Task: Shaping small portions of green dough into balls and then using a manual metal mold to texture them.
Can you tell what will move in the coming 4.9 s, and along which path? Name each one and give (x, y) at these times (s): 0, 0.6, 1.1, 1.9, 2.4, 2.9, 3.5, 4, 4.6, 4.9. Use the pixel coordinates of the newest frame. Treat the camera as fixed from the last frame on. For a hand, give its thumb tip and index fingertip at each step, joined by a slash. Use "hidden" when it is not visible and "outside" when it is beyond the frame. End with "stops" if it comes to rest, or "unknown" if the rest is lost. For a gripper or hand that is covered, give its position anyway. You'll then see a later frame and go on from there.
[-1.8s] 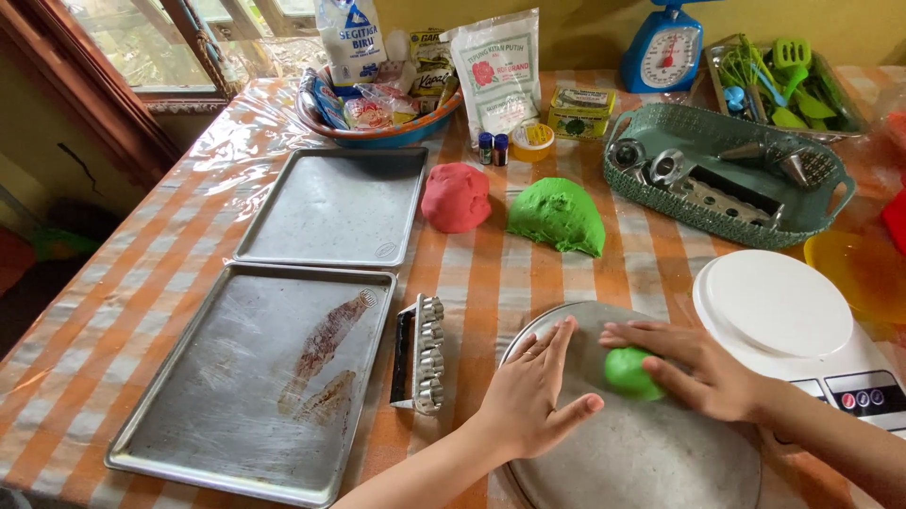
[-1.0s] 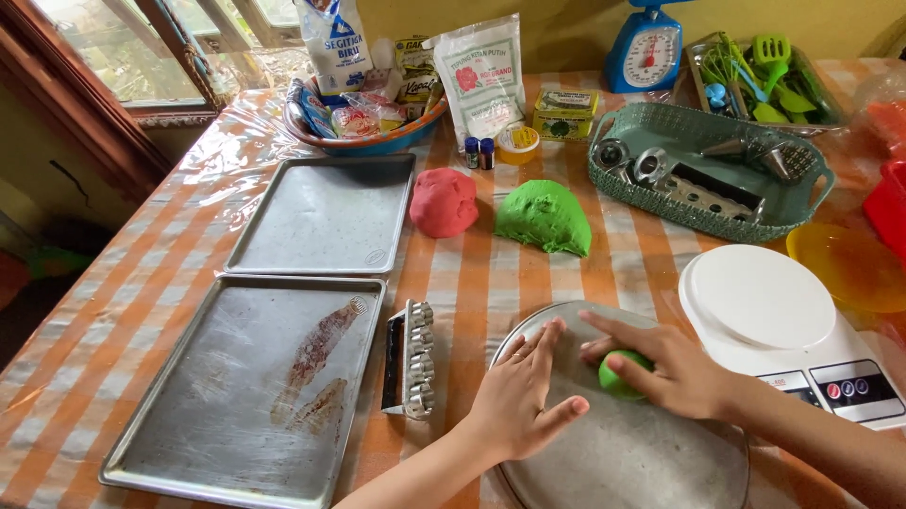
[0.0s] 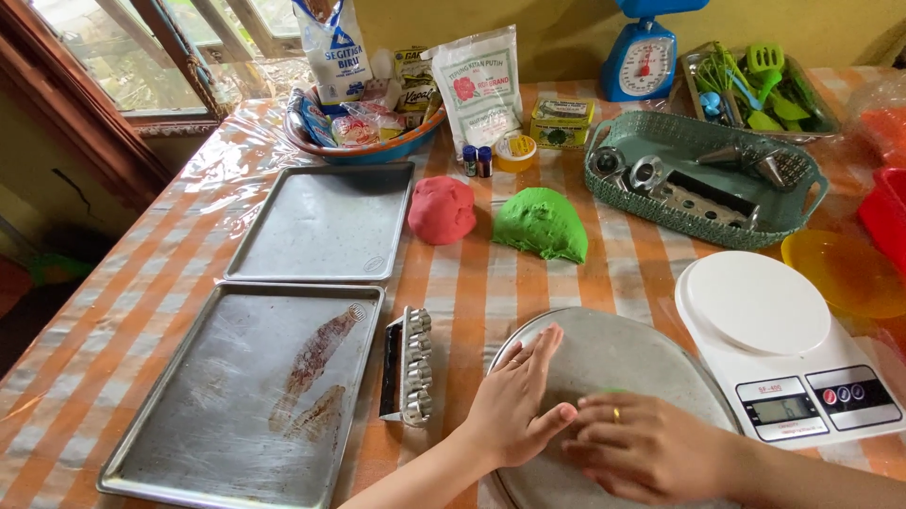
small green dough ball: (617, 402) (615, 379) (634, 438) (608, 373) (609, 395) (609, 419) (620, 401) (629, 386) (635, 449) (618, 403)
right hand: (588, 478)/(568, 461) (605, 356)/(563, 331) (634, 488)/(612, 422) (579, 378)/(565, 341) (618, 445)/(592, 409) (617, 494)/(592, 474) (651, 508)/(574, 471) (641, 376)/(594, 354) (619, 495)/(590, 411) (594, 440)/(586, 373)

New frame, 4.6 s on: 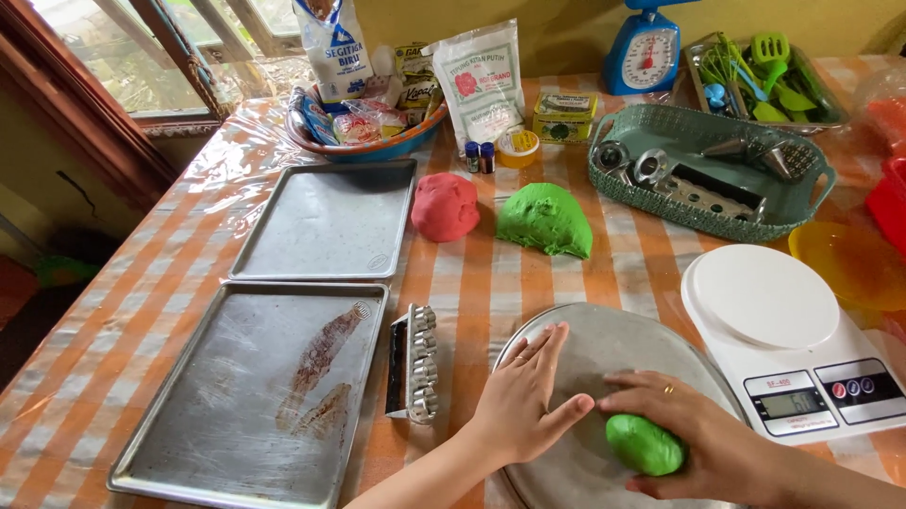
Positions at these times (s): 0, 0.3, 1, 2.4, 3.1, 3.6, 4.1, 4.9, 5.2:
small green dough ball: (644, 444) (626, 398) hidden (617, 408) (623, 409) (621, 397) (635, 407) (639, 388) (641, 380)
right hand: (628, 490)/(598, 407) (602, 435)/(594, 369) (610, 477)/(574, 413) (601, 393)/(584, 398) (592, 420)/(575, 406) (595, 419)/(568, 357) (618, 444)/(614, 398) (605, 454)/(581, 435) (638, 372)/(603, 355)

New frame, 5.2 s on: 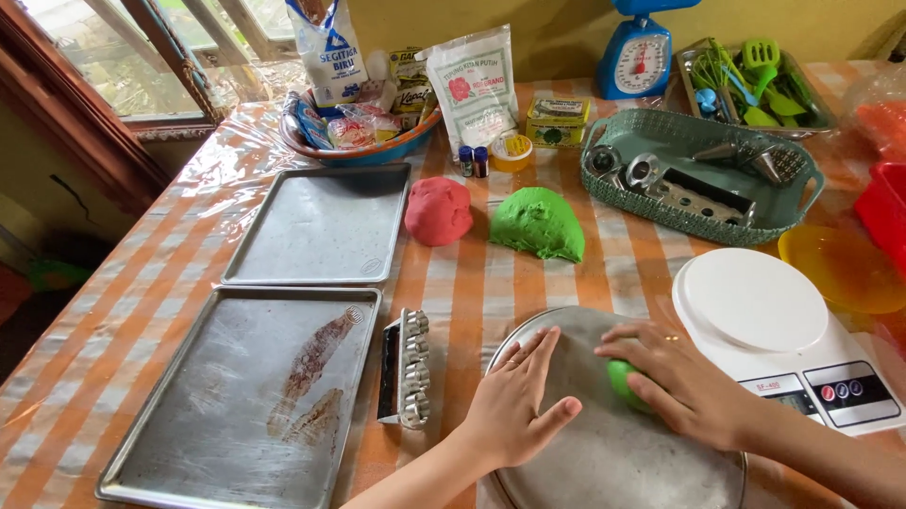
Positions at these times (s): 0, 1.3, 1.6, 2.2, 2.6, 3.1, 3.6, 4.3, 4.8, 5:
small green dough ball: (631, 383) hidden (659, 398) (649, 385) (643, 377) (627, 377) (611, 377) (600, 407) (607, 444) (614, 401)
right hand: (628, 375)/(594, 358) (589, 475)/(580, 460) (671, 416)/(640, 367) (612, 490)/(591, 471) (649, 372)/(612, 337) (596, 448)/(569, 433) (604, 381)/(602, 346) (575, 433)/(570, 398) (569, 444)/(550, 425) (617, 396)/(581, 369)

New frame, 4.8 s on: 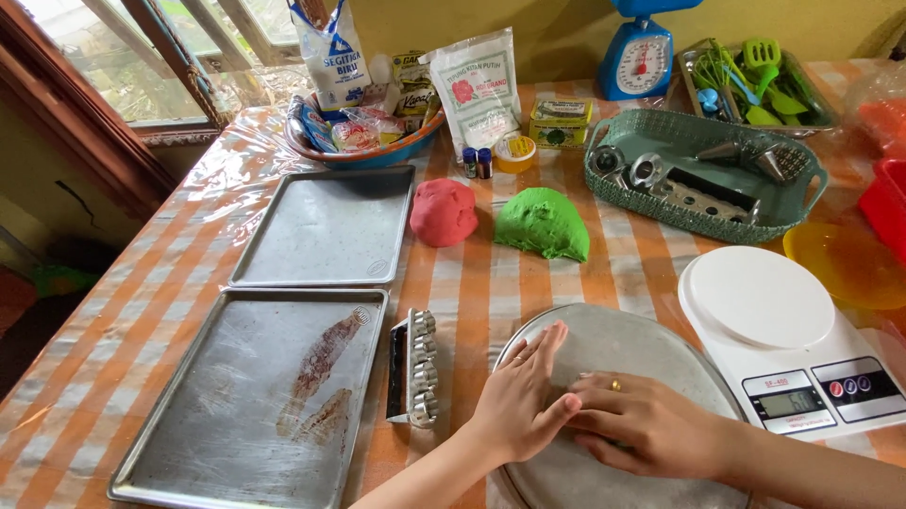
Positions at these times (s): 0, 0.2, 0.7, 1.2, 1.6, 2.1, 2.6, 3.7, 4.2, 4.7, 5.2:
small green dough ball: (617, 441) (623, 399) (602, 425) (630, 407) (649, 394) (627, 420) (603, 386) (626, 409) (601, 380) (652, 390) (649, 382)
right hand: (579, 442)/(560, 423) (626, 394)/(589, 368) (615, 485)/(594, 459) (587, 393)/(585, 401) (642, 413)/(616, 377) (632, 461)/(597, 405) (572, 400)/(557, 385) (620, 457)/(588, 414) (571, 394)/(553, 368) (674, 415)/(641, 369) (570, 418)/(568, 403)

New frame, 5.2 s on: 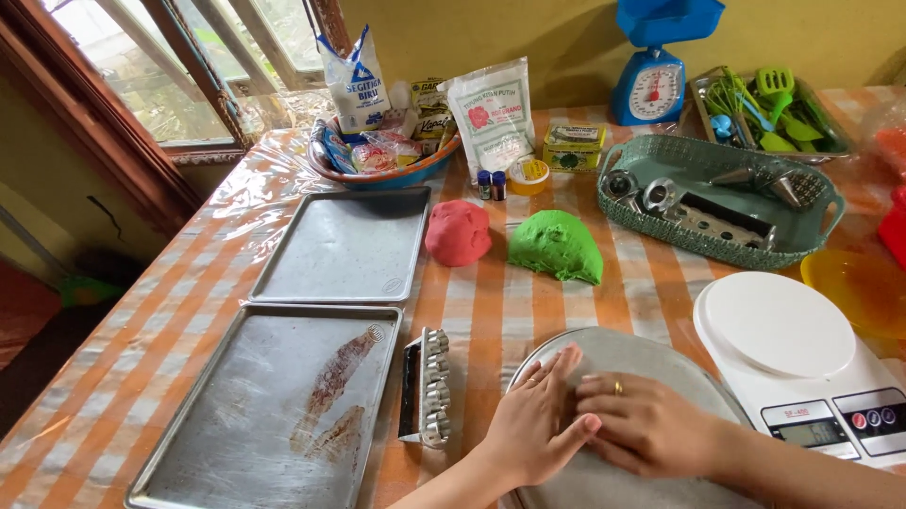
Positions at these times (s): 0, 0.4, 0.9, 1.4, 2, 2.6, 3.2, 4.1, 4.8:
small green dough ball: (665, 407) (663, 400) (641, 401) (647, 396) (632, 435) (632, 474) (635, 448) hidden hidden
right hand: (584, 442)/(581, 426) (682, 426)/(647, 371) (631, 422)/(614, 386) (637, 420)/(638, 384) (614, 465)/(602, 415) outside/(599, 493) (615, 490)/(591, 429) (613, 490)/(593, 441) (593, 504)/(589, 480)

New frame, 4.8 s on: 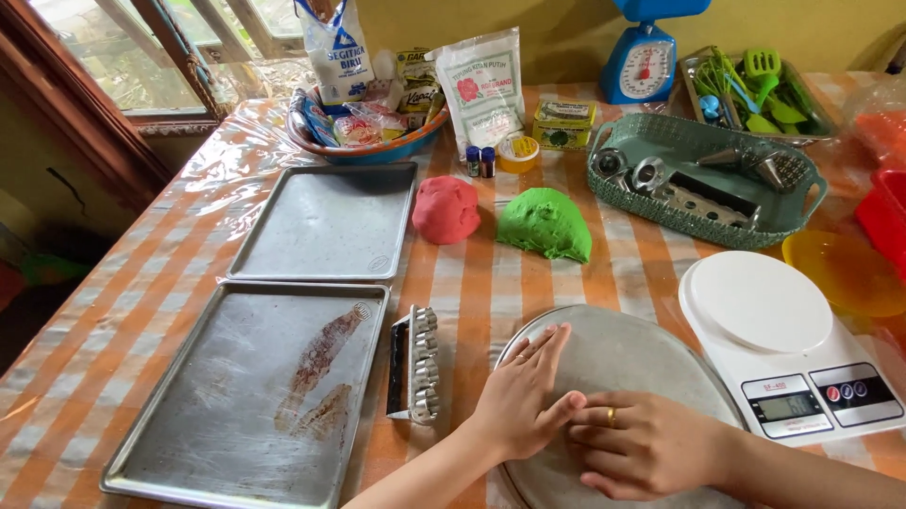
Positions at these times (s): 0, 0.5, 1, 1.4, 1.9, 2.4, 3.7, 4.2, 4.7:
small green dough ball: hidden hidden (605, 420) (613, 436) (613, 413) (609, 421) (621, 399) stops
left hand: (583, 398)/(565, 327) (580, 401)/(565, 329) (581, 396)/(564, 329) (584, 393)/(565, 330) (585, 393)/(566, 330) (584, 394)/(564, 330) (586, 397)/(571, 332) (587, 396)/(572, 331) (609, 428)/(613, 377)
right hand: (581, 479)/(577, 456) (606, 452)/(582, 411) (575, 424)/(562, 397) (580, 435)/(581, 422) (580, 415)/(577, 404) (580, 424)/(576, 405) unknown

